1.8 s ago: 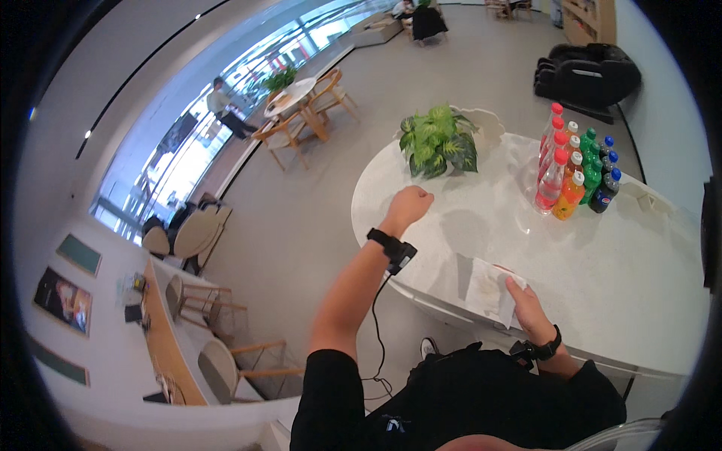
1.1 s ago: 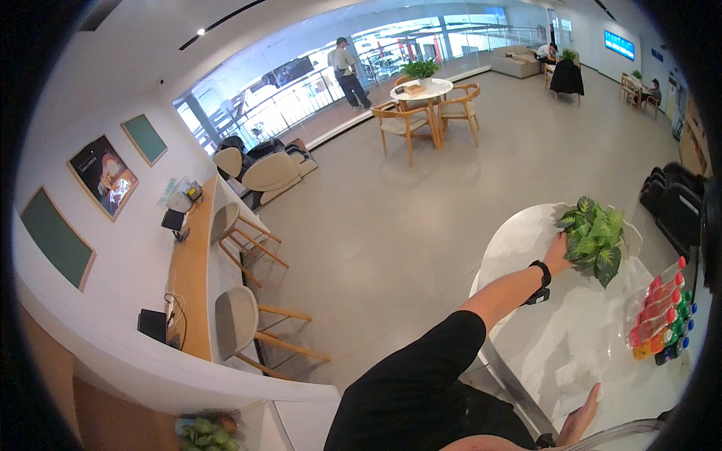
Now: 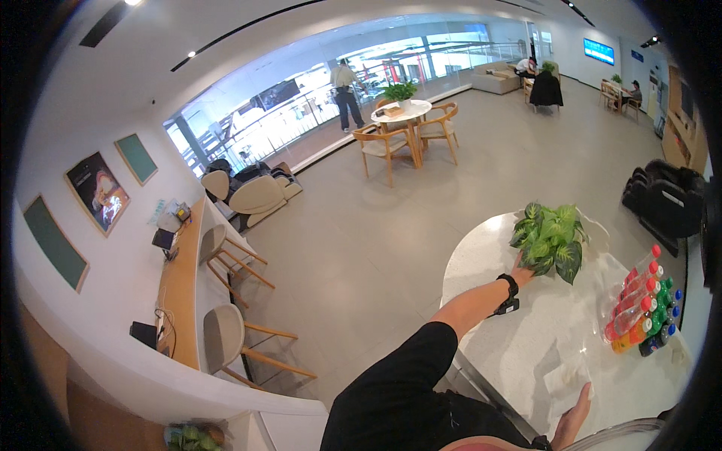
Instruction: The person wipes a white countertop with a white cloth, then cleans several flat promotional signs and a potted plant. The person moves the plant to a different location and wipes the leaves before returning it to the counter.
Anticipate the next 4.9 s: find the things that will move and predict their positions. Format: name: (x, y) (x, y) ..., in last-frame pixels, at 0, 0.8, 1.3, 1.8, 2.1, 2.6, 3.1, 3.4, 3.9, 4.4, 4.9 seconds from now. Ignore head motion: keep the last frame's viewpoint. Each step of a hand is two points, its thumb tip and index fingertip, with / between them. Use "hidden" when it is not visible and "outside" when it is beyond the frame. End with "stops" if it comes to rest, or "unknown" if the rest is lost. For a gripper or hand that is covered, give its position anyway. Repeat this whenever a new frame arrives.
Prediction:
potted plant with variegated green leaves: (549, 240) (442, 319) (395, 367) (337, 389) (327, 393) (319, 401) (345, 396) (358, 393) (354, 392) (362, 367) (352, 372)
white cleaning cloth: (566, 381) (524, 385) (444, 394) hidden hidden hidden hidden hidden hidden hidden hidden
left hand: (535, 276)/(539, 262) (432, 340)/(433, 329) (395, 371)/(402, 355) (366, 395)/(366, 376) (364, 396)/(361, 380) (362, 398)/(360, 384) (384, 395)/(386, 377) (379, 381)/(382, 361) (359, 385)/(370, 364) (356, 367)/(358, 351) (376, 363)/(372, 346)
right hand: (590, 384)/(583, 375) (551, 378)/(536, 372) (430, 374)/(428, 359) (367, 398)/(365, 378) (359, 404)/(357, 384) (355, 403)/(350, 385) (387, 395)/(387, 376) (402, 373)/(404, 356) (393, 377)/(389, 362) (394, 368)/(395, 347) (391, 370)/(395, 352)

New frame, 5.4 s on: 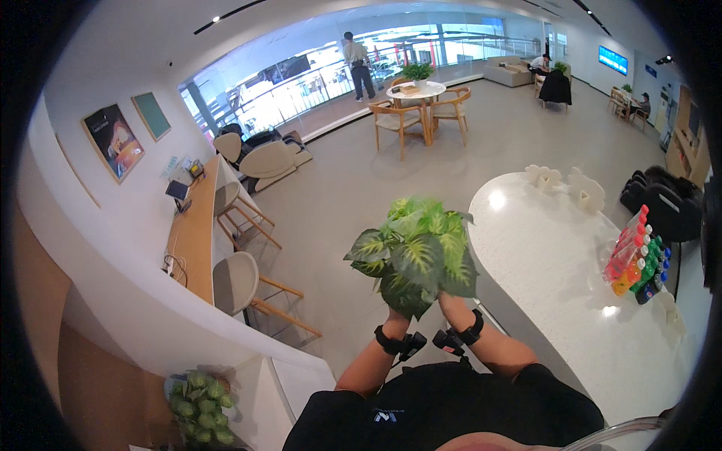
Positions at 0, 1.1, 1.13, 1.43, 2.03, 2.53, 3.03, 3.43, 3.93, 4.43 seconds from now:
potted plant with variegated green leaves: (414, 255) (420, 262) (421, 263) (426, 263) (367, 274) (337, 261) (315, 226) (311, 195) (287, 188) (270, 178)
left hand: (417, 282)/(417, 268) (421, 289)/(421, 274) (421, 290)/(421, 274) (422, 287)/(420, 271) (363, 303)/(362, 288) (349, 280)/(349, 267) (309, 234)/(315, 227) (298, 210)/(309, 202) (280, 196)/(294, 189) (268, 182)/(279, 180)
right hand: (432, 279)/(431, 267) (437, 284)/(434, 273) (437, 285)/(434, 274) (432, 295)/(429, 280) (360, 300)/(356, 281) (343, 283)/(338, 269) (319, 235)/(314, 222) (312, 204)/(310, 195) (294, 193)/(292, 186) (276, 174)/(273, 171)

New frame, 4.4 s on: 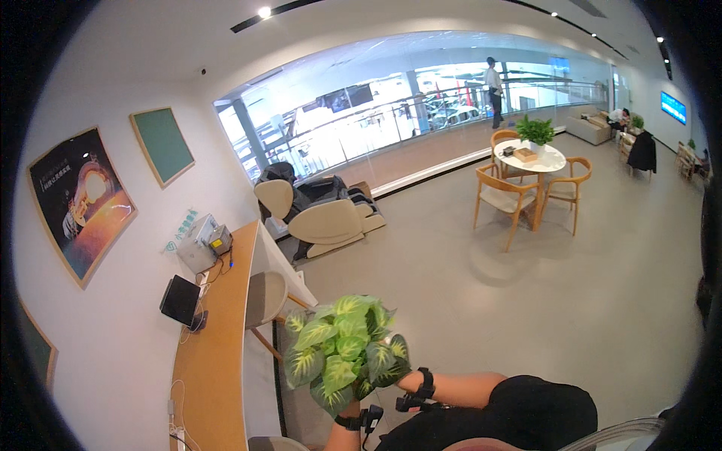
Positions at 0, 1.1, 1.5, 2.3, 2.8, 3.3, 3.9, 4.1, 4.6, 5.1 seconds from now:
potted plant with variegated green leaves: (345, 352) (337, 255) (272, 274) (259, 334) (277, 360) (273, 343) (329, 383) (323, 385) (349, 404) (420, 411)
white cleaning cloth: hidden hidden (335, 250) (253, 299) (261, 305) (262, 296) (294, 332) (308, 346) hidden hidden
left hand: (342, 365)/(361, 354) (324, 262)/(336, 259) (267, 278)/(273, 276) (266, 329)/(261, 338) (293, 350)/(287, 358) (296, 329)/(286, 336) (337, 368)/(333, 379) (333, 371)/(331, 381) (348, 388)/(353, 398) (400, 401)/(412, 407)
right hand: (361, 363)/(352, 349) (360, 252)/(356, 251) (335, 241)/(330, 249) (266, 301)/(250, 299) (270, 299)/(282, 302) (272, 292)/(272, 297) (315, 338)/(305, 349) (308, 343)/(301, 353) (319, 376)/(323, 385) (371, 405)/(379, 411)

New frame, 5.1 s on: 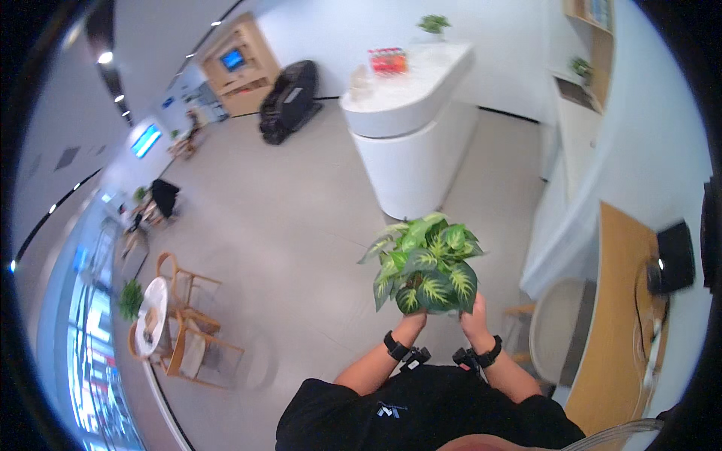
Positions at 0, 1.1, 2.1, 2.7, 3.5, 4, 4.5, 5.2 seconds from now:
potted plant with variegated green leaves: (425, 265) (421, 213) (504, 139) (520, 110) (517, 90) (516, 78) (499, 69) (473, 65)
left hand: (430, 294)/(427, 281) (430, 238)/(428, 225) (502, 153)/(503, 148) (510, 114)/(516, 116) (510, 91)/(514, 93) (512, 80)/(514, 80) (499, 72)/(499, 75) (487, 72)/(480, 72)
right hand: (456, 299)/(456, 287) (418, 235)/(418, 223) (515, 141)/(512, 137) (514, 100)/(519, 96) (519, 86)/(518, 84) (524, 73)/(521, 72) (506, 71)/(502, 73) (483, 71)/(479, 70)

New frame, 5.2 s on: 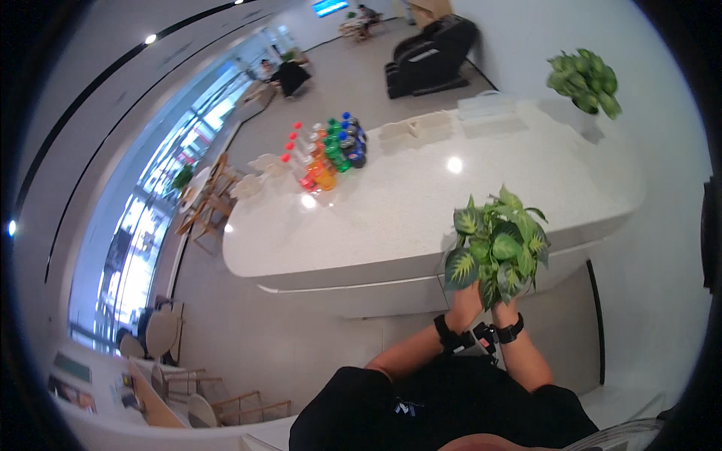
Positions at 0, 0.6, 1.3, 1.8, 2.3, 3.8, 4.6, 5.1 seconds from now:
potted plant with variegated green leaves: (498, 246) (401, 273) (329, 299) (350, 285) (356, 285) (365, 293) (373, 299) (352, 307)
left hand: (490, 293)/(480, 275) (410, 310)/(400, 296) (345, 325)/(324, 317) (362, 321)/(353, 304) (348, 315)/(344, 299) (382, 323)/(374, 308) (379, 337)/(369, 319) (359, 359)/(352, 338)
right hand: (488, 282)/(496, 265) (418, 288)/(408, 283) (349, 315)/(345, 301) (361, 309)/(357, 288) (382, 287)/(369, 283) (376, 320)/(368, 307) (385, 297)/(374, 291) (382, 302)/(372, 304)

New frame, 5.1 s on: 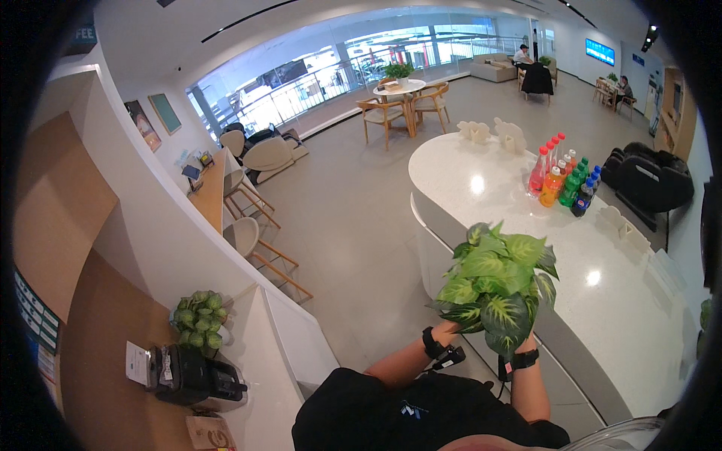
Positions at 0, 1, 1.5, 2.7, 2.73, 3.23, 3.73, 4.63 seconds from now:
potted plant with variegated green leaves: (498, 285) (493, 288) (464, 271) (434, 263) (433, 262) (412, 251) (402, 201) (451, 144)
white cleaning cloth: hidden hidden (500, 330) (479, 307) (475, 302) (433, 290) (437, 227) (475, 195)
left hand: (468, 322)/(478, 304) (466, 288)/(487, 281) (455, 286)/(467, 276) (433, 277)/(441, 266) (431, 278)/(439, 267) (408, 270)/(413, 257) (399, 216)/(398, 205) (445, 158)/(450, 150)
right hand: (513, 303)/(505, 297) (516, 295)/(500, 281) (505, 297)/(491, 292) (490, 288)/(474, 284) (483, 289)/(469, 283) (427, 256)/(429, 244) (443, 197)/(429, 194) (502, 192)/(490, 184)

